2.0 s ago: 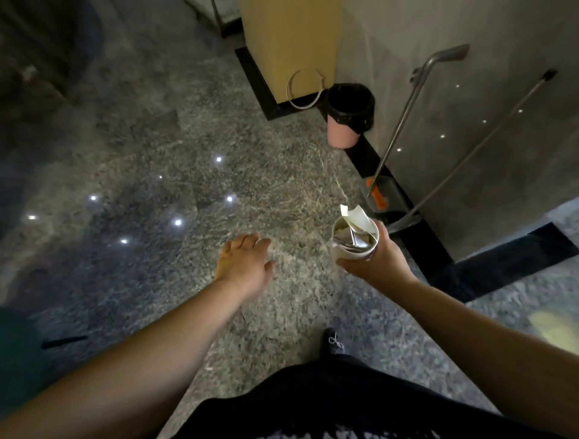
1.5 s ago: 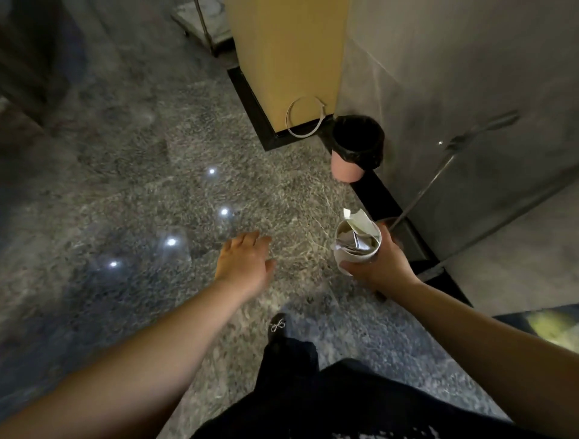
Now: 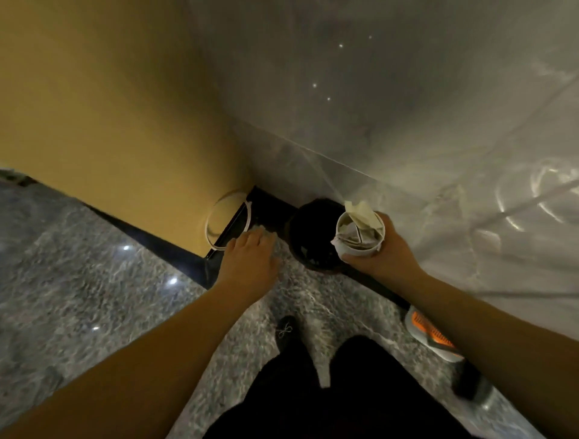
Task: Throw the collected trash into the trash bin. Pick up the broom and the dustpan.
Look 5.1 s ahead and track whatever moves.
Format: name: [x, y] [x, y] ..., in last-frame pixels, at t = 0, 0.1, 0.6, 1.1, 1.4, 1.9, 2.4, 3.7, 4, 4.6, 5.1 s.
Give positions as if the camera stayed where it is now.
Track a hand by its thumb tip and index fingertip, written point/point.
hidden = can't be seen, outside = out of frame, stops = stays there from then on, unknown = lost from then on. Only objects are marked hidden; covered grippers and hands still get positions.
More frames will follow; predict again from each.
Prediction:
paper cup stuffed with scraps: [359, 232] [349, 224] [330, 231] [322, 241] [317, 248] [317, 248] hidden hidden hidden hidden hidden
gray dustpan with orange comb: [434, 333] [434, 333] [434, 333] [434, 333] [434, 333] [434, 333] [434, 333] [434, 333] [434, 333] [434, 333] outside
gray broom with metal handle: [474, 384] [474, 384] [474, 384] [474, 384] [474, 384] [474, 384] [474, 384] [474, 384] [474, 384] outside outside
left hand: [278, 255]/[271, 229] [276, 244]/[273, 220] [291, 244]/[286, 226] [291, 245]/[291, 228] [286, 244]/[286, 228] [285, 237]/[286, 220] [376, 280]/[380, 253] outside outside outside outside
right hand: [341, 255]/[361, 218] [331, 240]/[348, 209] [315, 237]/[323, 216] [317, 246]/[328, 234] [332, 239]/[336, 230] [366, 268]/[369, 261] [494, 425]/[496, 415] outside outside outside outside

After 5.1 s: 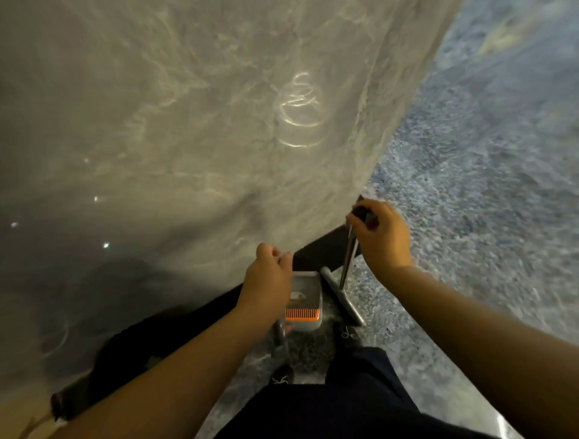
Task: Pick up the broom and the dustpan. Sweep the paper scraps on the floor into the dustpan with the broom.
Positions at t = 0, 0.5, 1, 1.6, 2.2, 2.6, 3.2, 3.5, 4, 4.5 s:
gray dustpan with orange comb: [301, 300] [301, 397] outside outside outside outside outside outside hidden hidden
gray broom with metal handle: [347, 267] [357, 315] [344, 366] [334, 360] [336, 366] [366, 401] outside outside outside outside
left hand: [288, 249]/[281, 254] [312, 343]/[297, 345] [283, 417]/[261, 425] [259, 432]/[241, 430] [259, 438]/[245, 434] outside outside outside unknown
right hand: [351, 214]/[355, 207] [380, 373]/[388, 369] outside outside outside outside outside outside outside outside

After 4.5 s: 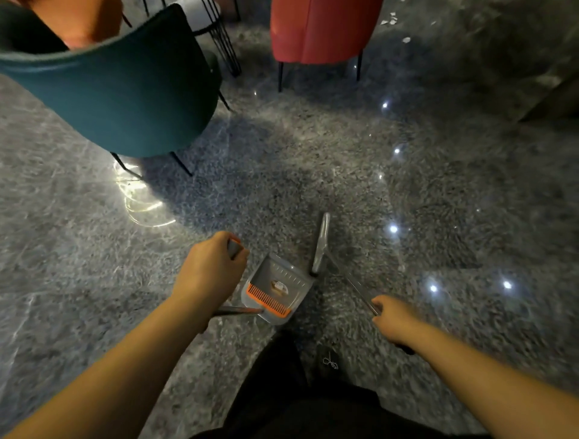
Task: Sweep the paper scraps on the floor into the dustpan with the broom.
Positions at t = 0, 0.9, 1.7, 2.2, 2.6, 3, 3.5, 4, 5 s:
gray dustpan with orange comb: [277, 289] [262, 270] [314, 189] [408, 93] [445, 47] outside outside outside outside
gray broom with metal handle: [339, 267] [294, 279] [342, 191] [426, 112] [452, 73] [476, 27] outside outside outside
left hand: [245, 244]/[238, 245] [250, 230]/[246, 224] [295, 157]/[289, 157] [391, 68]/[386, 66] [427, 19]/[419, 24] outside outside outside outside
right hand: [373, 315]/[371, 307] [319, 322]/[317, 305] [359, 244]/[360, 235] [445, 155]/[442, 148] [466, 107]/[466, 104] [485, 55]/[484, 55] [512, 6]/[508, 9] outside outside

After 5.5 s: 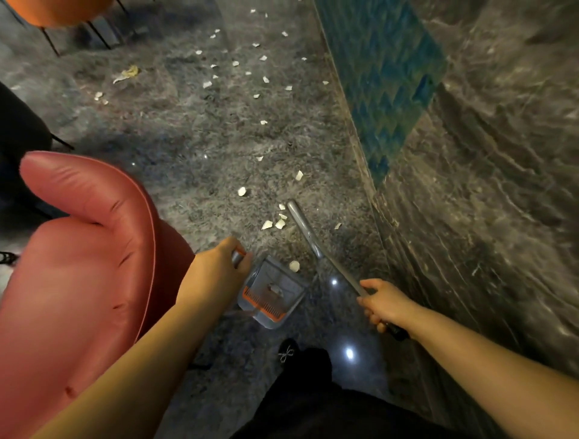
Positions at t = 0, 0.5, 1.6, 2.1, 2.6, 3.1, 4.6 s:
gray dustpan with orange comb: [272, 291] [259, 252] [271, 238] [321, 181] [342, 149] [335, 144] [244, 149]
gray broom with metal handle: [327, 255] [315, 226] [303, 226] [363, 185] [377, 160] [359, 168] [298, 144]
round white paper scrap: [294, 266] [294, 266] [271, 241] [319, 184] [340, 151] [333, 146] [242, 152]
small white paper scrap: [337, 225] [337, 225] [337, 225] [337, 225] [337, 225] [337, 225] [250, 152]
left hand: [249, 253]/[241, 258] [247, 216]/[237, 221] [252, 208]/[245, 213] [305, 156]/[296, 159] [331, 121]/[321, 125] [328, 118]/[319, 123] [225, 125]/[217, 131]
right hand: [359, 295]/[355, 281] [337, 255]/[332, 248] [335, 262]/[329, 254] [386, 211]/[382, 206] [398, 177]/[392, 175] [382, 190]/[377, 191] [324, 155]/[322, 153]

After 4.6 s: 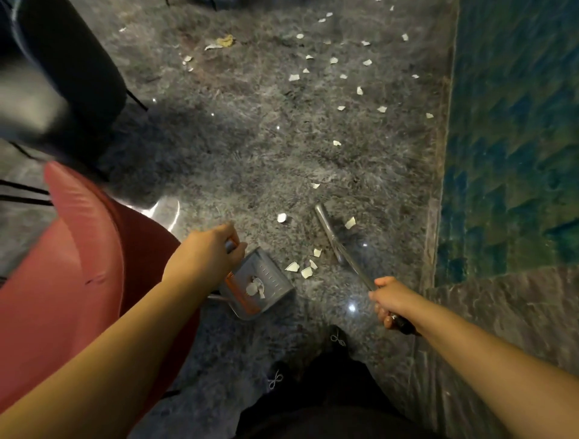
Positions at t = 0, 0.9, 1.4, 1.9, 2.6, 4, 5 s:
gray dustpan with orange comb: [256, 284] [250, 278] [232, 298] [219, 238] [226, 164] [285, 81] [315, 75]
gray broom with metal handle: [346, 255] [283, 276] [284, 268] [290, 220] [268, 168] [337, 104] [348, 95]
round white paper scrap: [281, 217] [281, 217] [281, 217] [281, 217] [281, 217] [285, 80] hidden
left hand: [244, 241]/[232, 244] [240, 234]/[231, 238] [198, 249]/[191, 254] [193, 191]/[186, 198] [210, 123]/[202, 128] [284, 48]/[278, 49] [322, 51]/[317, 54]
right hand: [373, 295]/[374, 280] [319, 303]/[314, 293] [316, 305]/[313, 292] [317, 249]/[315, 239] [291, 185]/[288, 183] [354, 124]/[350, 122] [354, 131]/[353, 123]

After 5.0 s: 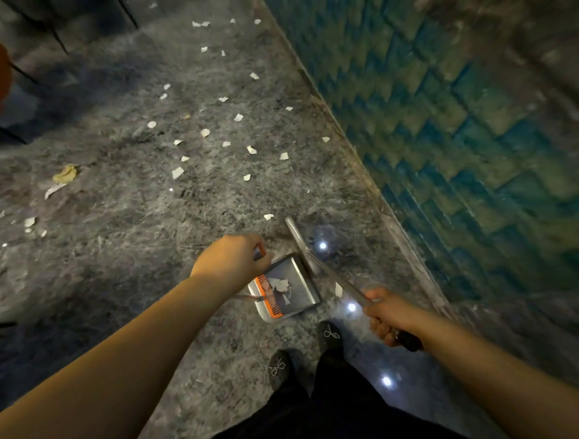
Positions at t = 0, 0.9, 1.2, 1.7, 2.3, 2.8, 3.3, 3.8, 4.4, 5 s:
gray dustpan with orange comb: [283, 287] [317, 273] [297, 271] [239, 241] [224, 170] [221, 154] [205, 139] [177, 100] [173, 72] [160, 65]
gray broom with metal handle: [322, 265] [352, 277] [335, 262] [305, 222] [283, 148] [257, 159] [239, 139] [231, 93] [212, 84] [197, 70]
oblong white paper scrap: [338, 290] [317, 269] [302, 266] [243, 234] [227, 165] [224, 150] [207, 135] [179, 96] [176, 68] [163, 62]
left hand: [271, 252]/[262, 254] [319, 228]/[308, 226] [282, 225]/[273, 226] [205, 198]/[196, 206] [197, 132]/[190, 140] [199, 117]/[191, 125] [168, 109]/[161, 118] [147, 74]/[142, 83] [147, 49]/[142, 57] [138, 43]/[134, 50]
right hand: [366, 311]/[362, 309] [379, 321]/[376, 313] [361, 307]/[360, 299] [332, 259]/[328, 248] [309, 166]/[303, 163] [287, 167]/[282, 166] [270, 148]/[265, 146] [254, 106]/[251, 104] [240, 86]/[234, 90] [222, 75]/[220, 77]

